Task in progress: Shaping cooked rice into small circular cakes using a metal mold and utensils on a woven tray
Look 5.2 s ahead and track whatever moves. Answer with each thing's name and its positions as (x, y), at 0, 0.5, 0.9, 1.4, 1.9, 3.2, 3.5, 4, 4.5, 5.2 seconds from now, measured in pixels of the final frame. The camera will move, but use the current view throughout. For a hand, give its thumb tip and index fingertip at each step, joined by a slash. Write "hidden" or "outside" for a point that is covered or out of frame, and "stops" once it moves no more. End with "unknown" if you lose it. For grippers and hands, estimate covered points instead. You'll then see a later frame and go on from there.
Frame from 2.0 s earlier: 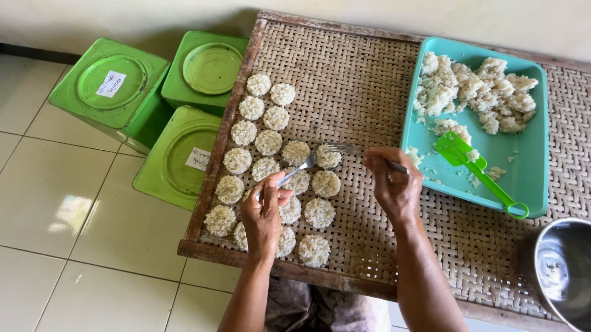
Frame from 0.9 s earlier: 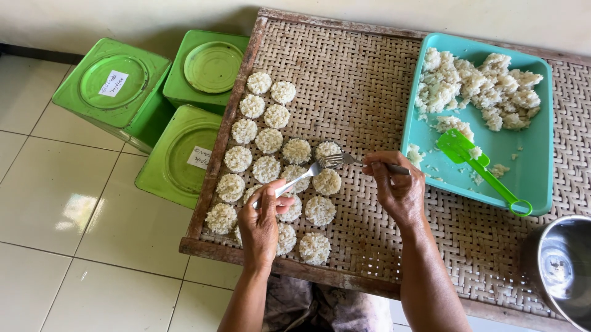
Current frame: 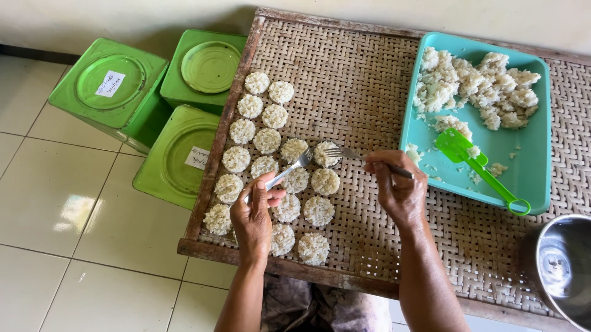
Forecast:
small shiny fork: (284, 173) (286, 176) (287, 177) (288, 175) (291, 174) (263, 183) (264, 182) (193, 168) (196, 174) (197, 175)
large dark metal fork: (369, 160) (373, 161) (376, 160) (385, 155) (390, 157) (302, 178) (247, 198) (178, 188) stops
metal ring mold: (295, 151) (295, 151) (295, 151) (295, 151) (295, 151) (295, 151) (295, 151) (295, 151) (300, 147) (299, 140)
left hand: (262, 184)/(272, 174) (262, 187)/(273, 178) (263, 188)/(275, 180) (267, 184)/(278, 175) (270, 185)/(281, 175) (247, 194)/(264, 182) (232, 192)/(260, 180) (161, 184)/(176, 172) (168, 184)/(185, 172) (166, 187)/(182, 177)
right hand: (380, 157)/(370, 160) (382, 158)/(373, 160) (389, 156)/(380, 157) (394, 150)/(385, 151) (400, 151)/(391, 152) (301, 194)/(297, 197) (266, 224)/(244, 224) (309, 124)/(294, 127) (317, 124)/(299, 128) (307, 123)/(302, 121)

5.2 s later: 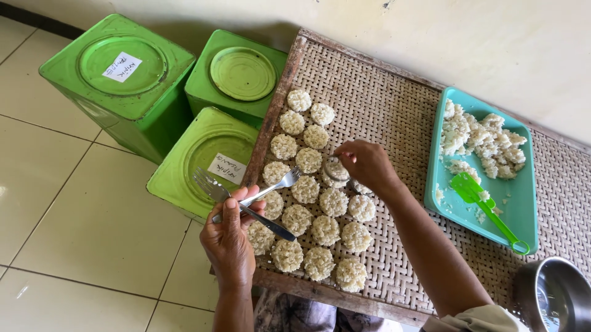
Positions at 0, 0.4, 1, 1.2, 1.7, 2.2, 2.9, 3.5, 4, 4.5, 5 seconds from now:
small shiny fork: (264, 193) (266, 191) (273, 193) (278, 196) (281, 205) (283, 204) (293, 205) (322, 212) stops
large dark metal fork: (244, 207) (247, 207) (254, 208) (258, 211) (261, 220) (263, 220) (271, 220) (297, 228) (305, 224) stops
green plastic spatula: (487, 208) (487, 208) (487, 208) (487, 208) (487, 208) (487, 208) (487, 208) (492, 208) (514, 166) (504, 163) (500, 169)
metal ring mold: (336, 170) (342, 147) (340, 151) stops
metal ring mold: (360, 185) (360, 185) (360, 185) (362, 181) (364, 180) (377, 148) (370, 159) (383, 162) stops
left hand: (232, 202)/(244, 192) (236, 202)/(247, 191) (242, 203)/(253, 192) (248, 205)/(259, 194) (249, 214)/(260, 202) (253, 213)/(264, 202) (261, 213)/(271, 203) (290, 222)/(297, 210) (298, 219)/(304, 207) stops
right hand: (343, 155)/(337, 152) (355, 135)/(351, 135) (368, 138)/(361, 137) (379, 167)/(366, 166) (350, 185)/(358, 158) (365, 153)/(371, 131) (373, 151)/(367, 141) (484, 209)/(491, 204) (500, 169)/(503, 165) (487, 162)/(486, 169) (470, 166)/(475, 177)

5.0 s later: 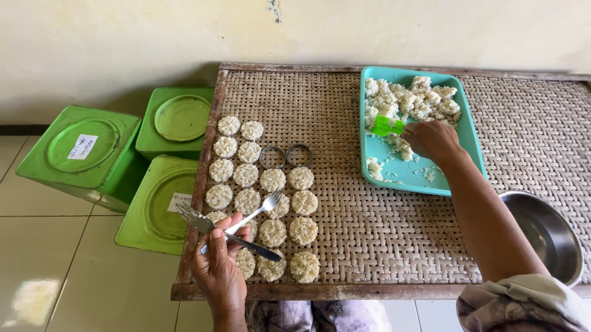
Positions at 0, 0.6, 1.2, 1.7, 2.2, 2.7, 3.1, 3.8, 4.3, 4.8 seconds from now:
small shiny fork: (248, 219) (255, 222) (255, 224) (254, 222) (252, 222) (251, 223) (254, 223) (256, 223) (297, 217) (298, 221)
large dark metal fork: (227, 236) (235, 240) (236, 241) (234, 240) (232, 239) (233, 241) (235, 242) (238, 243) (276, 230) (276, 234)
green plastic spatula: (404, 129) (431, 154) (440, 162) (441, 172) stops
left hand: (218, 233)/(228, 222) (225, 237)/(235, 225) (225, 238)/(235, 226) (224, 237)/(233, 225) (222, 237)/(232, 225) (221, 237)/(231, 226) (225, 239)/(235, 227) (225, 239)/(238, 227) (268, 224)/(275, 217) (268, 230)/(276, 221)
right hand: (403, 132)/(414, 141) (438, 158)/(437, 154) (453, 171)/(453, 167) (448, 164)/(452, 158) (403, 164)/(400, 152) (403, 153)/(407, 153) (412, 151)/(410, 151) (438, 148)/(440, 148) (557, 228)/(551, 229) (554, 198)/(555, 182)

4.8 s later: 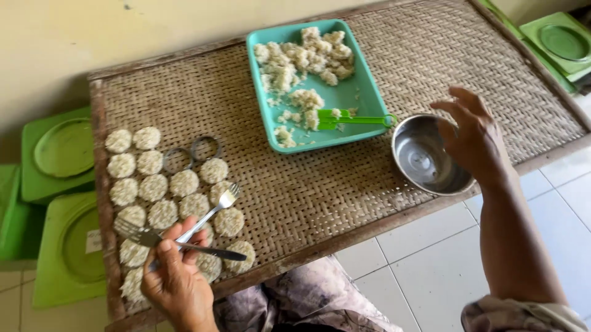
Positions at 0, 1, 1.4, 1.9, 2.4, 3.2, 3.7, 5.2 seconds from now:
small shiny fork: (201, 222) (187, 229) (174, 232) (133, 242) (136, 247) (140, 249) (144, 247) (114, 198)
large dark metal fork: (179, 244) (168, 254) (159, 256) (115, 272) (116, 276) (119, 277) (122, 276) (107, 214)
green plastic spatula: (350, 119) (340, 96) (345, 102) (355, 95) (371, 91) (319, 109) (315, 122) (190, 141)
clump of cooked rice: hidden hidden hidden hidden hidden hidden (287, 122) (169, 150)
left hand: (167, 244)/(177, 230) (154, 253)/(165, 240) (144, 258)/(152, 242) (97, 275)/(104, 259) (103, 279)/(109, 262) (105, 279)/(113, 262) (108, 278)/(118, 261) (89, 209)/(102, 193)
right hand: (439, 122)/(435, 107) (370, 100)/(358, 91) (370, 98)/(364, 93) (380, 87)/(377, 87) (394, 87)/(389, 87) (333, 112)/(325, 103) (331, 124)/(324, 118) (215, 131)/(206, 130)

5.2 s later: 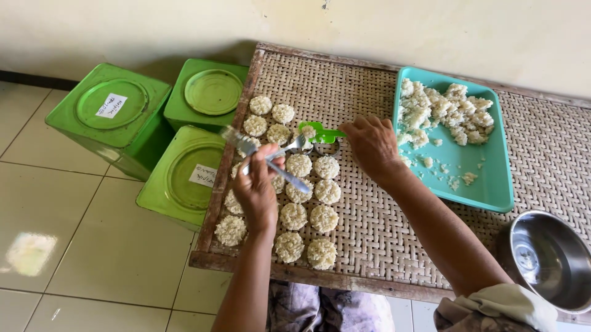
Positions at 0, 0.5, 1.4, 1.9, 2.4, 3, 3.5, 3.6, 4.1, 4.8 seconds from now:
small shiny fork: (279, 152) (287, 150) (287, 154) (294, 159) (290, 160) (291, 157) (301, 138) (302, 140) (296, 145) (321, 140)
large dark metal fork: (268, 162) (279, 157) (273, 163) (276, 168) (274, 169) (275, 166) (291, 145) (292, 146) (289, 153) (304, 153)
green plastic spatula: (331, 134) (339, 129) (442, 125) (437, 149) (445, 147) (397, 140) (362, 142) (363, 139) (402, 127) (456, 162)
clump of cooked rice: hidden hidden hidden (407, 130) (416, 126) (359, 123) (328, 141) (328, 139) (333, 138) (333, 138)
left hand: (261, 152)/(271, 145) (273, 146)/(280, 142) (264, 153)/(273, 147) (266, 160)/(276, 153) (264, 162)/(274, 156) (267, 157)/(276, 151) (280, 135)/(290, 130) (283, 137)/(292, 132) (279, 143)/(290, 138) (299, 149)/(310, 139)
right hand: (353, 134)/(344, 130) (364, 131)/(353, 130) (462, 136)/(456, 127) (451, 160)/(444, 149) (457, 164)/(452, 151) (411, 153)/(403, 140) (382, 144)/(373, 140) (384, 143)/(373, 139) (426, 139)/(417, 128) (339, 169)/(328, 166)

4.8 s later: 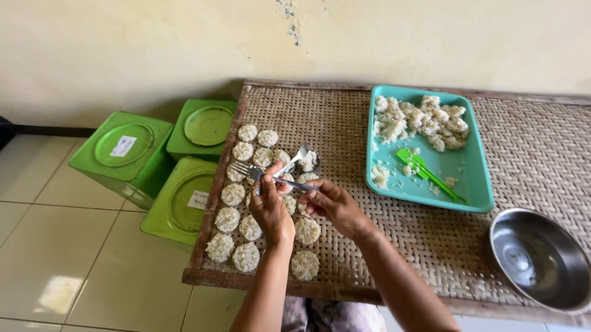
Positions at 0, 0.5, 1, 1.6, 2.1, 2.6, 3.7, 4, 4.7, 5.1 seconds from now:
small shiny fork: (287, 166) (286, 171) (297, 173) (293, 175) (298, 177) (297, 178) (296, 169) stops
large dark metal fork: (276, 179) (359, 138) (351, 158) (342, 163) (344, 163) (343, 166) (332, 166) (338, 163) stops
left hand: (267, 175)/(278, 166) (265, 182)/(273, 169) (278, 180)/(288, 170) (273, 182)/(283, 171) (281, 181)/(292, 173) (282, 181)/(291, 173) (280, 174)/(289, 167) (279, 175)/(288, 167) stops
right hand: (312, 190)/(305, 189) (386, 154)/(386, 152) (364, 163)/(360, 162) (345, 165)/(340, 163) (354, 164)/(346, 162) (351, 168)/(342, 166) (340, 171)/(334, 169) (346, 167)/(339, 166) stops

